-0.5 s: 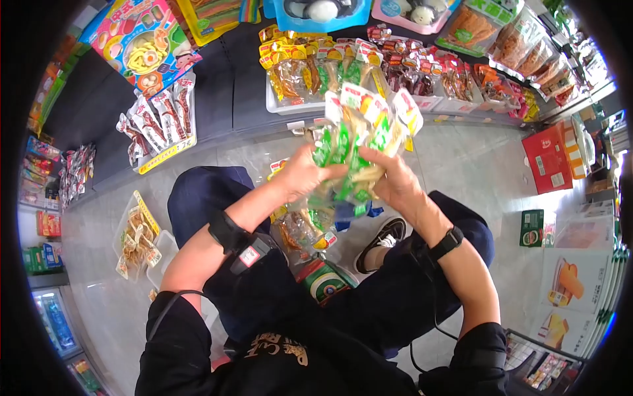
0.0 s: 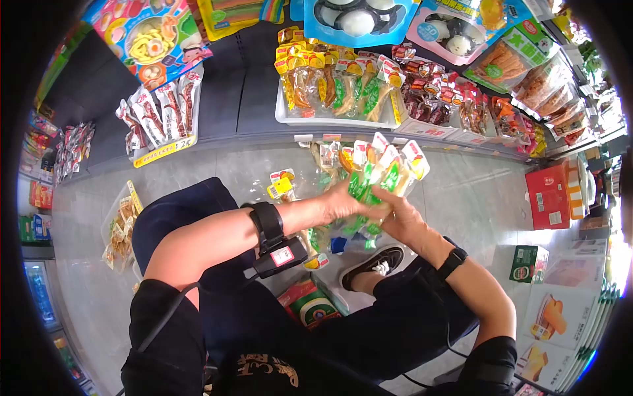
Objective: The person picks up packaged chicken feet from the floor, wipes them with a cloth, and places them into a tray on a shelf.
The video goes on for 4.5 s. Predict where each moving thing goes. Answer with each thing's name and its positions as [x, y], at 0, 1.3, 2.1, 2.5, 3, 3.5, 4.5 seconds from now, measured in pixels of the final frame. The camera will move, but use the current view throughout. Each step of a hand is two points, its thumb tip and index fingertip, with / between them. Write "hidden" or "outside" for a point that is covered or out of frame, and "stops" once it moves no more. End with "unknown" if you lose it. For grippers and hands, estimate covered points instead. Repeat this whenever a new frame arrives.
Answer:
bunch of green chicken feet packets: [381, 183] [371, 84] [370, 91] [364, 93] stops
left hand: [384, 215]/[385, 182] [370, 115]/[357, 76] [347, 94]/[345, 92] [342, 106]/[336, 104] [326, 124]/[332, 118] [309, 121]/[324, 124] [256, 165]/[260, 163]
right hand: [376, 187]/[367, 181] [367, 110]/[381, 102] [382, 100]/[395, 101] [377, 100]/[389, 101] [407, 142]/[417, 133] [465, 310]/[466, 307] [441, 264]/[439, 259]

